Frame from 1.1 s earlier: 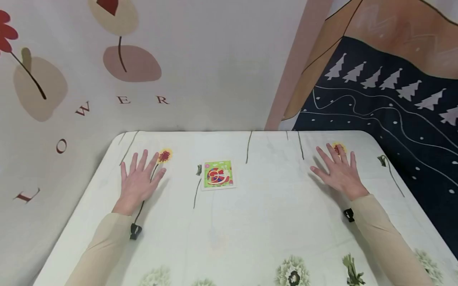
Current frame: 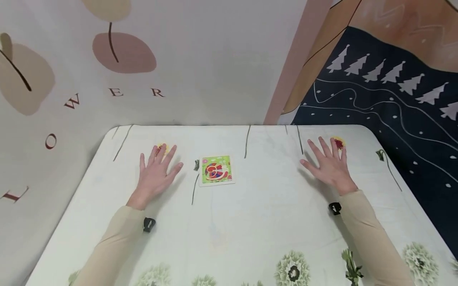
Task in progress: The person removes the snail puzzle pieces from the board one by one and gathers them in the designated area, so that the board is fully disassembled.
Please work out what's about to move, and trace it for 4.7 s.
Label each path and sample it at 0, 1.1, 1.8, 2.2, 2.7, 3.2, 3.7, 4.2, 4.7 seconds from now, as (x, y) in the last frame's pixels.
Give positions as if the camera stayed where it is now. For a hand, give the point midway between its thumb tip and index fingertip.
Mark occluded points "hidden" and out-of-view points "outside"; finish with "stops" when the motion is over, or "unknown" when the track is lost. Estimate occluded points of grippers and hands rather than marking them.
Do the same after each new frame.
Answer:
left hand: (172, 155) (198, 173) (198, 176) stops
right hand: (300, 151) (268, 146) (241, 148) (222, 150) (205, 158) (200, 160) stops

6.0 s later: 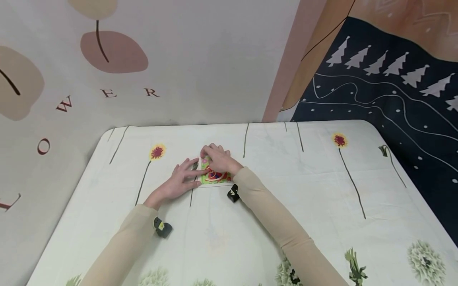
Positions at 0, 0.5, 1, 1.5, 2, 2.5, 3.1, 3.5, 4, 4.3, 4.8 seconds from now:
green puzzle piece with pink patch: (204, 161) (204, 161) (204, 161) (204, 160) (206, 159) (222, 149) (243, 144) (253, 146) (264, 148) stops
right hand: (199, 161) (197, 161) (196, 161) (197, 161) (200, 158) (214, 147) (234, 140) (245, 142) (257, 144) stops

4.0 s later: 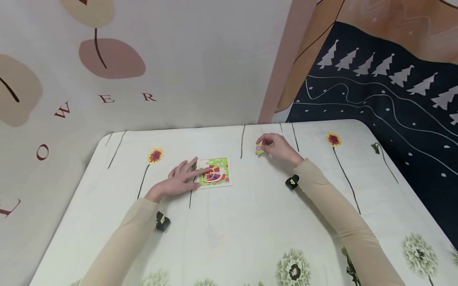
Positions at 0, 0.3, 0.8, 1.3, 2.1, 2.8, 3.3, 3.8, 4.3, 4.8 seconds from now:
right hand: (253, 145) (255, 147) (253, 148) (254, 146) (242, 148) (218, 159) (202, 162) (203, 163) stops

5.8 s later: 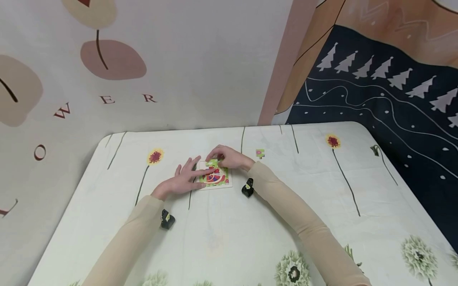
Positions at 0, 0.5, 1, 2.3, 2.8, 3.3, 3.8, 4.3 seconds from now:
green puzzle edge piece: (213, 163) (212, 163) (212, 162) (217, 162) (229, 156) (251, 151) (265, 151) (271, 152)
right hand: (207, 164) (206, 162) (205, 158) (212, 158) (224, 152) (245, 147) (260, 146) (266, 148)

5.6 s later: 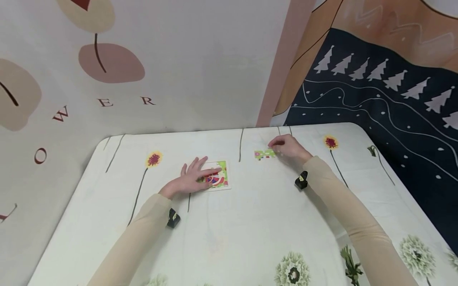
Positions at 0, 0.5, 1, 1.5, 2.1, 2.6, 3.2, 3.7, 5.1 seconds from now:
right hand: (265, 147) (259, 146) (245, 150) (229, 158) (215, 163) (213, 166) (214, 167) (215, 163) (221, 160)

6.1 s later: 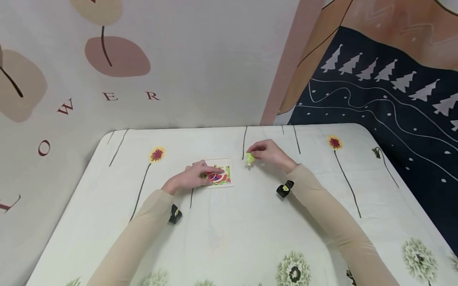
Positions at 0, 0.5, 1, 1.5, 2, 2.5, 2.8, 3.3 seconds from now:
green puzzle corner piece: (249, 158) (263, 156) (276, 153) (284, 152) stops
right hand: (244, 153) (257, 151) (270, 147) (279, 147) stops

